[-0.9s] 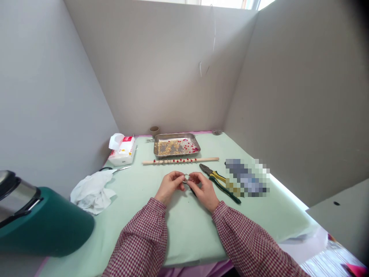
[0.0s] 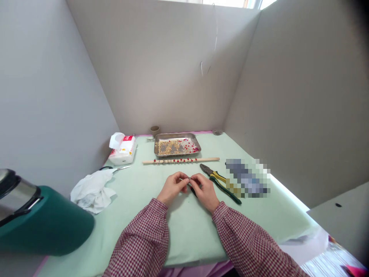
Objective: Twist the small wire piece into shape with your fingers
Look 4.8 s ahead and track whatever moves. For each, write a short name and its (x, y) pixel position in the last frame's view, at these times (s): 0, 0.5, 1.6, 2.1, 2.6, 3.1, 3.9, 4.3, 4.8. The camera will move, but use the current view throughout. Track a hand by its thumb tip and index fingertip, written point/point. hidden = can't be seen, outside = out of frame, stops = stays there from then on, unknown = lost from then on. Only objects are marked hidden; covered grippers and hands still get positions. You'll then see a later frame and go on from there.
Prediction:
right hand: (192, 180)/(191, 183) (191, 180)/(190, 183) (192, 180)/(191, 182) (192, 181)/(190, 183) (192, 182)/(190, 184) (193, 179)/(190, 181) stops

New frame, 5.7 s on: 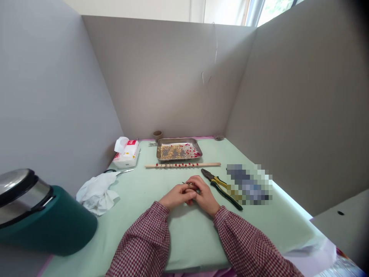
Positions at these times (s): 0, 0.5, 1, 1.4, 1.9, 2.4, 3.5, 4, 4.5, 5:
left hand: (197, 194)/(199, 194) (196, 191)/(200, 185) (177, 170)/(188, 170) (181, 174)/(194, 172) (173, 169)/(193, 171) (173, 169)/(193, 170) (176, 171)/(196, 170) (174, 180)/(198, 173) (176, 181)/(194, 172) (182, 178)/(190, 172)
right hand: (190, 190)/(187, 185) (191, 185)/(192, 182) (191, 183)/(193, 184) (187, 189)/(189, 188) (187, 191)/(186, 189) (189, 188)/(189, 189) (189, 188)/(187, 183) (190, 189)/(189, 185) (191, 186)/(191, 181) (194, 182)/(193, 178)

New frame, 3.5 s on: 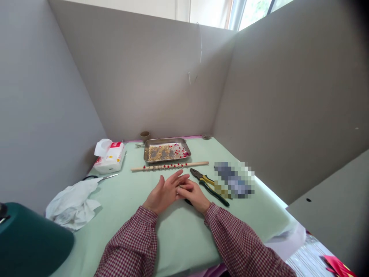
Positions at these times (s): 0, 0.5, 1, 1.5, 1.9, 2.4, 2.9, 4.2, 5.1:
left hand: (163, 173)/(184, 171) (160, 184)/(185, 174) (163, 185)/(182, 173) (170, 180)/(178, 173) (175, 184)/(176, 175) (177, 184)/(177, 179) (179, 185)/(177, 186) (179, 186)/(179, 188) (179, 189)/(178, 189)
right hand: (178, 190)/(175, 185) (179, 191)/(177, 186) (180, 188)/(179, 183) (182, 183)/(182, 179) (180, 186)/(179, 184) (179, 186)/(179, 189) stops

